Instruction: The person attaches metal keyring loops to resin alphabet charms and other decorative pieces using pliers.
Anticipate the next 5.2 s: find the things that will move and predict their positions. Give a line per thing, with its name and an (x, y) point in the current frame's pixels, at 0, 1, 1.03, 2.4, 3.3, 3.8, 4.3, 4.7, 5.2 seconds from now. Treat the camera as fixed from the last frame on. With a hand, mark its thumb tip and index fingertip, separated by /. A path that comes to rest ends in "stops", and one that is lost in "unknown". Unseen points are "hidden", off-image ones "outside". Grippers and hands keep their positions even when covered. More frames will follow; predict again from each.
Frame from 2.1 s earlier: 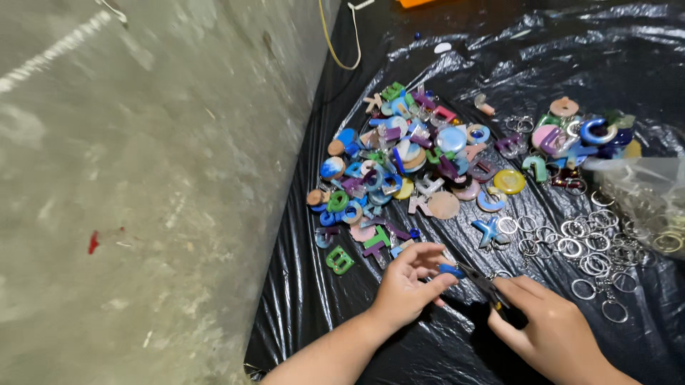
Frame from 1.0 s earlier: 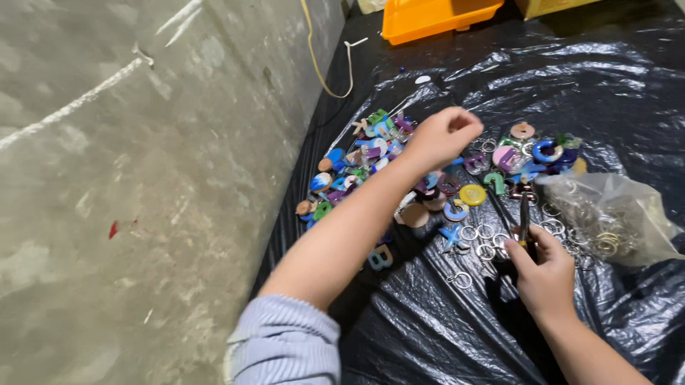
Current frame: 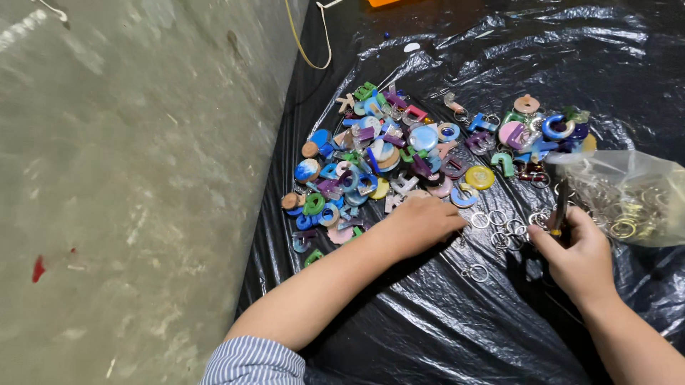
pliers with black and yellow handles: (560, 214) (524, 242) (523, 243) (540, 233) (539, 236) (586, 217) (564, 212) (542, 216) (582, 204)
left hand: (441, 227)/(457, 223) (481, 276)/(486, 252) (480, 274)/(485, 252) (459, 265)/(471, 254) (464, 268)/(487, 237) (473, 270)/(480, 239) (475, 274)/(480, 246) stops
right hand: (533, 229)/(548, 231) (521, 260)/(523, 245) (519, 259)/(525, 247) (538, 254)/(540, 237) (539, 257)/(533, 232) (575, 237)/(573, 224) (544, 228)/(550, 216) (530, 227)/(542, 215) (574, 221)/(579, 210)

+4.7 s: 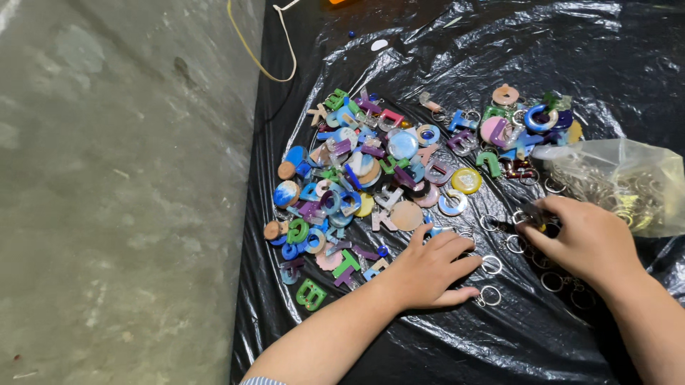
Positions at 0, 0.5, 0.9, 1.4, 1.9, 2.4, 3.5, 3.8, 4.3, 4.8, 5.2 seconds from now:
pliers with black and yellow handles: (537, 217) (577, 201) (532, 228) (569, 239) (533, 271) (493, 296) (470, 331) (467, 328) (462, 335) stops
small metal jump ring: hidden hidden hidden hidden (487, 316) (433, 326) (429, 317) (431, 313) (426, 313) (423, 312) (423, 318)
left hand: (476, 293)/(476, 262) (474, 289)/(476, 262) (475, 289)/(475, 263) (488, 271)/(502, 243) (483, 318)/(488, 293) (430, 330)/(420, 318) (426, 331)/(417, 302) (427, 331)/(412, 309) (421, 322)/(408, 311) (420, 318)/(407, 312) (421, 320)/(409, 318)
right hand: (527, 231)/(536, 215) (571, 221)/(575, 207) (531, 242)/(544, 243) (538, 257)/(536, 252) (508, 287)/(505, 280) (476, 314)/(474, 309) (477, 353)/(463, 332) (475, 354)/(464, 332) (464, 359)/(451, 338) stops

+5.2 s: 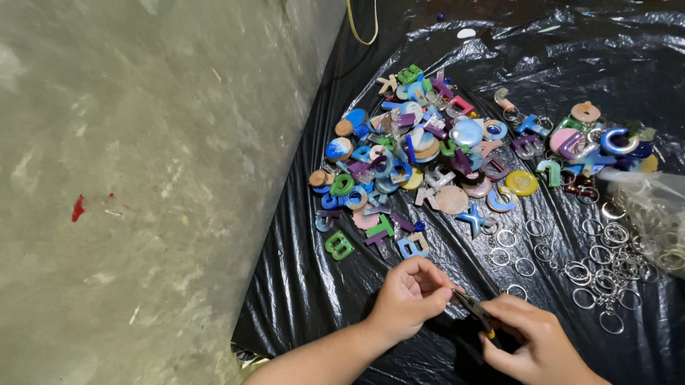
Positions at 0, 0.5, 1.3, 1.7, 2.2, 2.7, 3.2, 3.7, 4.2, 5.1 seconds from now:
pliers with black and yellow handles: (479, 315) (479, 322) (476, 329) (478, 317) (478, 314) (502, 293) (533, 267) (524, 261) (520, 268) (511, 285)
purple and light blue resin letter charm: hidden hidden hidden hidden hidden hidden hidden hidden (361, 199) (432, 238)
small metal jump ring: (452, 291) (451, 297) (448, 306) (449, 292) (451, 290) (476, 262) (519, 232) (513, 232) (507, 235) (490, 256)
left hand: (451, 291)/(440, 285) (449, 297)/(433, 293) (446, 307)/(427, 300) (445, 295)/(426, 296) (449, 295)/(432, 302) (412, 250)/(408, 252) (283, 218)/(309, 227) (376, 216)/(361, 214) (376, 214)/(372, 208) (424, 231)/(417, 221)
right hand: (480, 335)/(472, 315) (480, 340)/(470, 322) (475, 341)/(470, 330) (480, 332)/(476, 313) (479, 331)/(474, 313) (500, 321)/(498, 285) (523, 289)/(528, 263) (517, 285)/(524, 263) (514, 291)/(519, 266) (505, 309)/(506, 280)

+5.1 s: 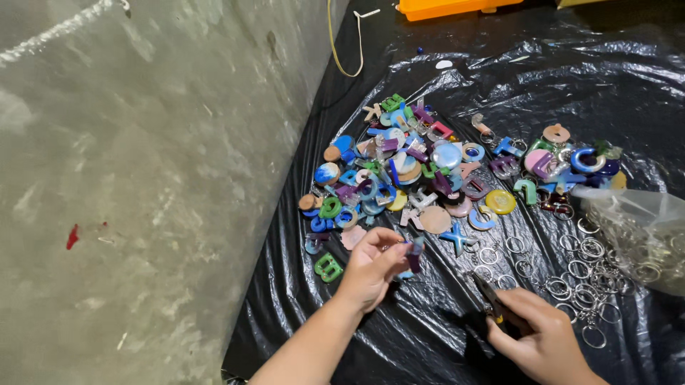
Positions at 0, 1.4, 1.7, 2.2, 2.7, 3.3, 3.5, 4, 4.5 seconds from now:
pliers with black and yellow handles: (492, 301) (472, 315) (472, 314) (473, 314) (473, 319) (470, 321) (471, 323) (474, 319) (469, 332)
purple and light blue resin letter charm: (413, 256) (418, 280) (416, 279) (418, 282) (420, 283) (415, 286) (418, 286) (417, 295) (422, 305)
small metal jump ring: (472, 273) (444, 291) (444, 290) (445, 290) (444, 290) (443, 289) (440, 290) (440, 293) (440, 316)
left hand: (406, 249)/(399, 239) (437, 301)/(439, 265) (436, 302)/(440, 264) (440, 304)/(441, 268) (441, 302)/(440, 269) (437, 290)/(438, 291) (435, 289)/(434, 291) (437, 297)/(436, 298) (439, 318)/(439, 316)
right hand: (488, 324)/(488, 296) (472, 339)/(465, 317) (473, 337)/(466, 315) (474, 337)/(469, 313) (473, 341)/(466, 321) (468, 345)/(462, 322) (467, 343)/(463, 319) (475, 333)/(476, 313) (474, 348)/(469, 320)

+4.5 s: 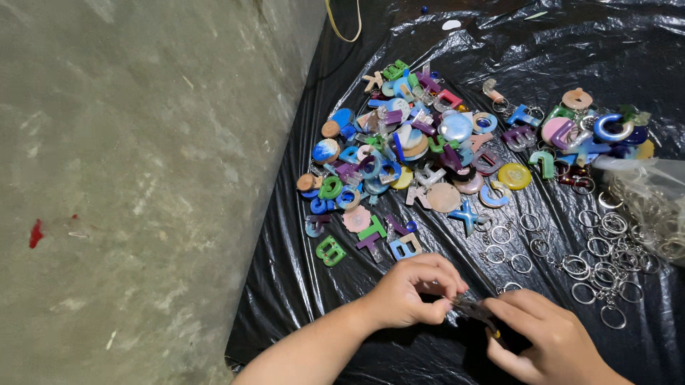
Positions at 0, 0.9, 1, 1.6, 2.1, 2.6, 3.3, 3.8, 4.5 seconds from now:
pliers with black and yellow handles: (483, 317) (481, 321) (480, 322) (479, 323) (478, 327) (481, 338) (487, 318) (494, 309) (493, 310)
small metal jump ring: (453, 302) (452, 310) (451, 310) (451, 311) (450, 314) (450, 321) (451, 296) (453, 286) (453, 286)
left hand: (452, 304)/(452, 302) (448, 311)/(450, 309) (447, 310)/(451, 308) (447, 315)/(449, 309) (445, 315)/(448, 312) (444, 322)/(448, 320) (445, 300)/(444, 299) (447, 292)/(446, 289) (445, 294)/(444, 291)
right hand: (488, 332)/(483, 305) (488, 334)/(483, 307) (486, 334)/(483, 309) (485, 338)/(482, 313) (483, 339)/(480, 317) (481, 346)/(476, 331) (489, 335)/(487, 306) (501, 313)/(495, 294) (500, 321)/(495, 300)

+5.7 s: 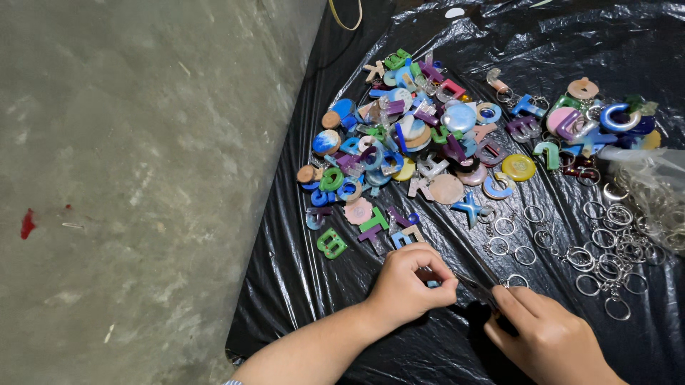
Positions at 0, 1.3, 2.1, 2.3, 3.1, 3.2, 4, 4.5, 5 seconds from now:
pliers with black and yellow handles: (488, 298) (534, 281) (606, 181) (660, 131) (600, 232) (614, 230) (591, 251) (633, 254) (556, 278)
purple and light blue resin letter charm: (430, 279) (458, 264) (582, 167) (613, 143) (599, 147) stops
left hand: (453, 282)/(447, 283) (457, 271)/(448, 254) (435, 251)/(436, 248) (432, 255)/(436, 253) (440, 249)/(444, 251) stops
right hand: (495, 308)/(495, 297) (500, 304)/(534, 303) (582, 196)/(593, 183) (624, 162)/(632, 172) (589, 245)/(594, 253) (600, 249)/(598, 239) (575, 268)/(588, 271) (614, 275)/(637, 271) (549, 290)/(559, 286)

